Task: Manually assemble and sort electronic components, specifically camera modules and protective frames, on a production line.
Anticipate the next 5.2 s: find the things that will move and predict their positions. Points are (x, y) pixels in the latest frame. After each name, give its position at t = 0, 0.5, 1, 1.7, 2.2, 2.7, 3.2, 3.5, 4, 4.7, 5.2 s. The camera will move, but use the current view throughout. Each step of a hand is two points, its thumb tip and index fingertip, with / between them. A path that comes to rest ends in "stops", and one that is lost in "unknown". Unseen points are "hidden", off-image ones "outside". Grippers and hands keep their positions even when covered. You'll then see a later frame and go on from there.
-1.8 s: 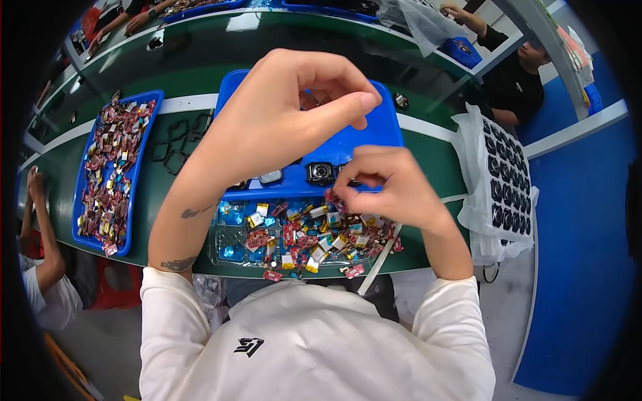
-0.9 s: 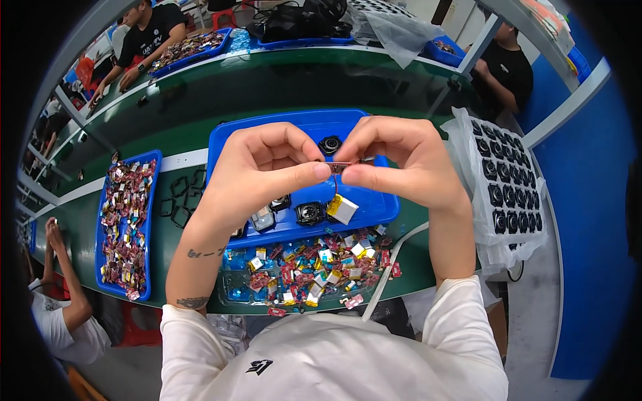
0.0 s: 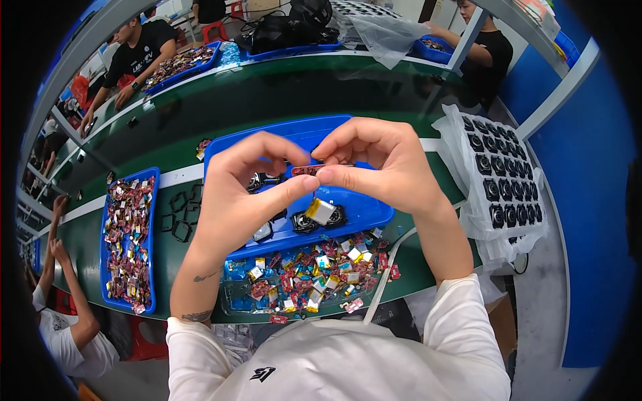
red circuit board with battery: (308, 171) (292, 176) (273, 170) (278, 170) (258, 163) (254, 163) (268, 168) (267, 168) (281, 163) (309, 149) (332, 107)
black square module housing: (317, 154) (317, 154) (317, 154) (317, 154) (317, 154) (317, 140) (302, 167) (301, 170) (306, 161) (322, 149) (334, 103)
left hand: (313, 176)/(304, 162) (314, 175)/(306, 148) (303, 159)/(305, 164) (311, 161)/(311, 161) (294, 152)/(298, 151) (293, 153)/(296, 153) (293, 156)/(290, 157) (294, 157)/(291, 152) (300, 153)/(300, 140) (307, 154)/(308, 158) (284, 130)/(269, 133)
right hand: (327, 170)/(324, 157) (334, 156)/(327, 152) (333, 160)/(329, 153) (331, 159)/(329, 163) (351, 154)/(339, 134) (325, 134)/(316, 128) (307, 165)/(294, 142) (307, 165)/(293, 144) (317, 142)/(304, 127) (326, 139)/(321, 126) (343, 97)/(341, 90)

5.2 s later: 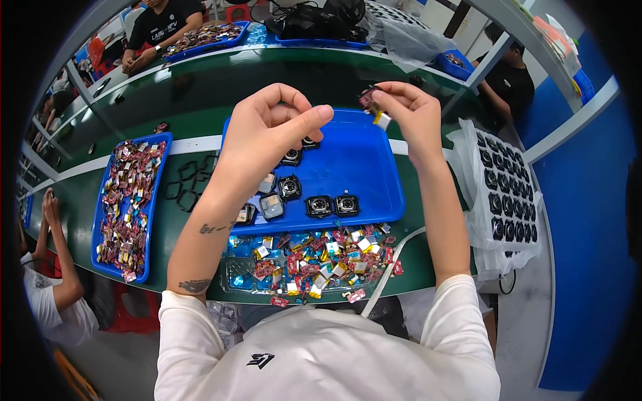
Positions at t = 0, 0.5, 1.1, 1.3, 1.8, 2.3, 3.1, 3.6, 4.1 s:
red circuit board with battery: (368, 100) (404, 122) (359, 142) (359, 142) hidden hidden hidden hidden hidden
black square module housing: (373, 96) (404, 119) (357, 139) (357, 139) hidden hidden hidden hidden hidden
red circuit board with battery: hidden hidden hidden (279, 238) (344, 154) (334, 143) (323, 148) stops
left hand: (327, 111)/(309, 111) (330, 101)/(322, 105) (339, 107)/(339, 122) (340, 110)/(338, 118) (336, 152)/(335, 137) (326, 147)/(332, 131) (334, 154)/(332, 144) (340, 154)/(337, 148) (350, 160)/(346, 158)
right hand: (378, 94)/(375, 87) (406, 113)/(410, 112) (298, 239)/(284, 235) (297, 235)/(287, 229) (358, 152)/(356, 142) (343, 169)/(350, 151) (359, 143)/(364, 133) (361, 154)/(365, 146) (375, 154)/(362, 164)

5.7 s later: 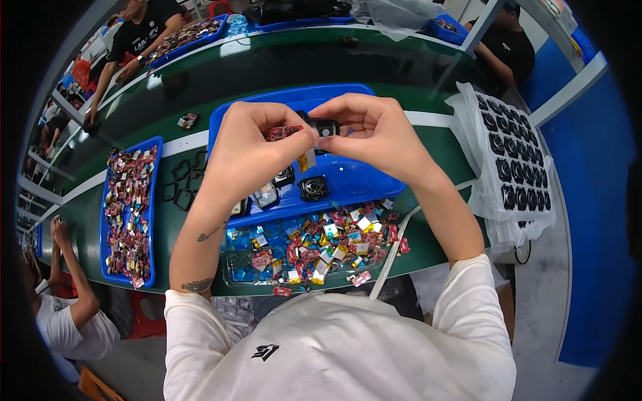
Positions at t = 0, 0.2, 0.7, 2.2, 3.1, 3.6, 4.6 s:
red circuit board with battery: (285, 132) (284, 131) (284, 130) (335, 118) (346, 125) (346, 125) hidden
black square module housing: (323, 130) (323, 134) (323, 137) (335, 108) (344, 123) (344, 123) hidden
red circuit board with battery: (262, 261) (262, 261) (262, 261) (262, 261) (262, 261) (258, 253) (326, 116)
left hand: (313, 136)/(307, 142) (311, 132)/(306, 140) (312, 131)/(306, 136) (326, 114)/(296, 106) (271, 55)/(298, 102) (284, 62)/(302, 102) (312, 115)/(304, 118)
right hand: (324, 141)/(313, 115) (323, 142)/(313, 120) (326, 134)/(315, 120) (348, 108)/(347, 92) (318, 158)/(310, 150) (269, 258)/(260, 250) (338, 116)/(335, 105)

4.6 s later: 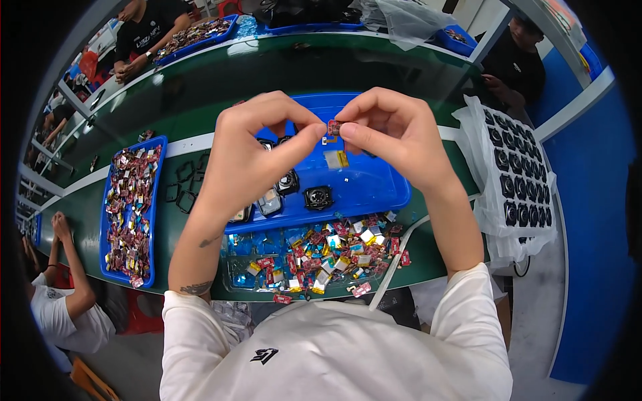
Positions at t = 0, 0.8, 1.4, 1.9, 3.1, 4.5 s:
black square module housing: (318, 198) (318, 198) (318, 198) (318, 198) (339, 134) (343, 122)
red circuit board with battery: (335, 128) (333, 135) (313, 135) (306, 136) (291, 119) (326, 118)
left hand: (321, 127)/(313, 129) (334, 145)/(322, 138) (331, 140)/(327, 137) (332, 138)/(329, 140) (307, 117)/(308, 117) (324, 127)/(318, 117)
right hand: (348, 129)/(345, 117) (351, 139)/(339, 118) (352, 128)/(347, 119) (351, 129)/(350, 140) (326, 135)/(329, 120) (353, 112)/(344, 100)

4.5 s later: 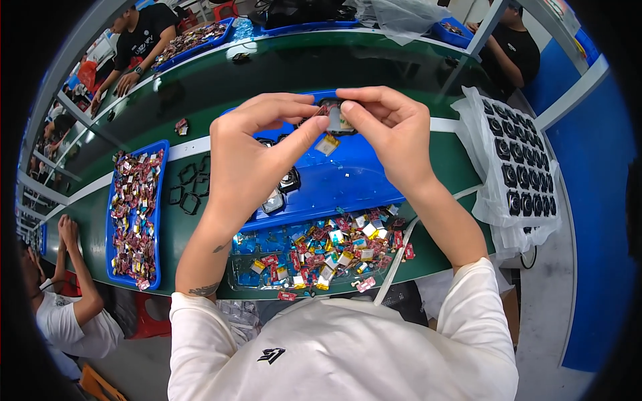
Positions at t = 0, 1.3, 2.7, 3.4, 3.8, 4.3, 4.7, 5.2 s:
black square module housing: (338, 116) (400, 72) hidden hidden hidden hidden hidden hidden
red circuit board with battery: (321, 113) (402, 77) hidden hidden hidden hidden hidden hidden
red circuit board with battery: hidden hidden (309, 157) (341, 126) (320, 139) (298, 142) (284, 136) (282, 130)
left hand: (319, 121)/(314, 112) (293, 85)/(289, 96) (309, 145)/(298, 136) (320, 144)/(332, 129) (310, 144)/(313, 131) (330, 149)/(327, 145) (317, 142)/(311, 144) (311, 134)/(306, 135)
right hand: (347, 106)/(339, 94) (404, 68)/(406, 67) (333, 152)/(330, 148) (350, 123)/(347, 120) (338, 149)/(337, 134) (362, 136)/(356, 143) (338, 141)/(338, 133) (294, 182)/(287, 168)

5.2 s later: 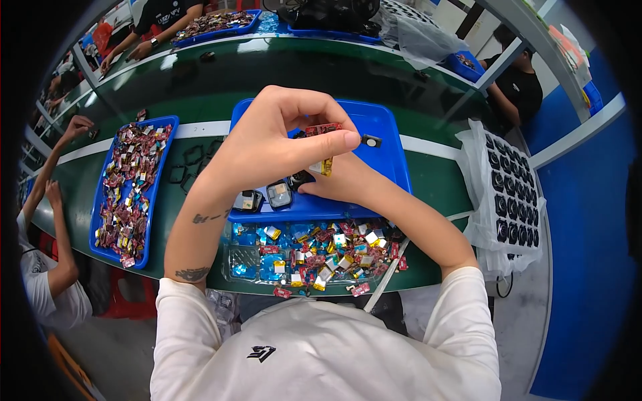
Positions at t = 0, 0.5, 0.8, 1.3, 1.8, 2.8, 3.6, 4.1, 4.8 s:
red circuit board with battery: (322, 130) (314, 123) (329, 124) (327, 127) (352, 127) (376, 132) (429, 123) (413, 125) (413, 125)
black square module housing: (301, 179) (345, 130) (350, 133) (350, 136) (364, 132) (384, 131) (429, 121) (413, 122) (413, 122)
left hand: (350, 140)/(343, 139) (330, 122)/(325, 125) (334, 126)/(331, 126) (333, 127)/(328, 128) (347, 127)/(341, 120) (358, 133)/(340, 134) (320, 75)/(305, 96) (323, 76)/(311, 106) (325, 144)/(328, 136)
right hand: (303, 183)/(298, 168) (348, 131)/(341, 112) (351, 136)/(344, 113) (351, 139)/(344, 117) (365, 126)/(359, 112) (373, 134)/(382, 122) (433, 118)/(434, 120) (297, 237)/(300, 226) (344, 170)/(339, 162)

